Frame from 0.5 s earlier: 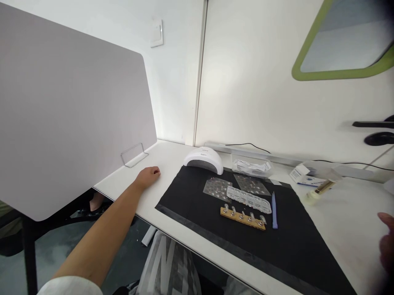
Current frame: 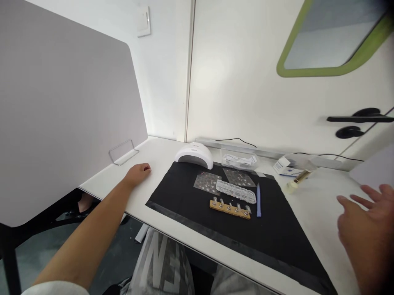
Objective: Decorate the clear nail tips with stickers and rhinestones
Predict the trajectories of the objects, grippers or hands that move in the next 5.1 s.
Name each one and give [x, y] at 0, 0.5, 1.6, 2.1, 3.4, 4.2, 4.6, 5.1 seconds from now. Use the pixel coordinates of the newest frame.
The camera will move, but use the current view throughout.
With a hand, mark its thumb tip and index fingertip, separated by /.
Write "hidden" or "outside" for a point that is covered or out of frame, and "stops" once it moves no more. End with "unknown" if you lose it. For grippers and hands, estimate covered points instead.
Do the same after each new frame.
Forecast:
blue tweezers: [259, 200] [259, 200] [259, 200] [259, 200] [266, 204] stops
right hand: [334, 192]/[379, 183] [332, 197]/[391, 187] [259, 202]/[252, 185] [252, 208]/[246, 189] [265, 215]/[259, 192] [271, 212]/[264, 196] [271, 210]/[264, 199] [272, 207]/[265, 201]

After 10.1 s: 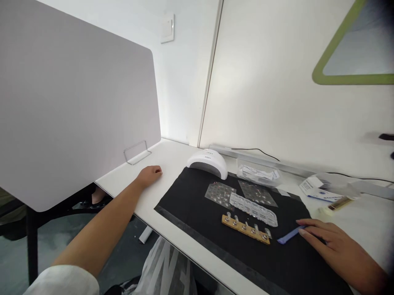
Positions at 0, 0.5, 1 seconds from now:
right hand: [298, 229]/[295, 233] [306, 231]/[302, 226] [306, 233]/[302, 231]

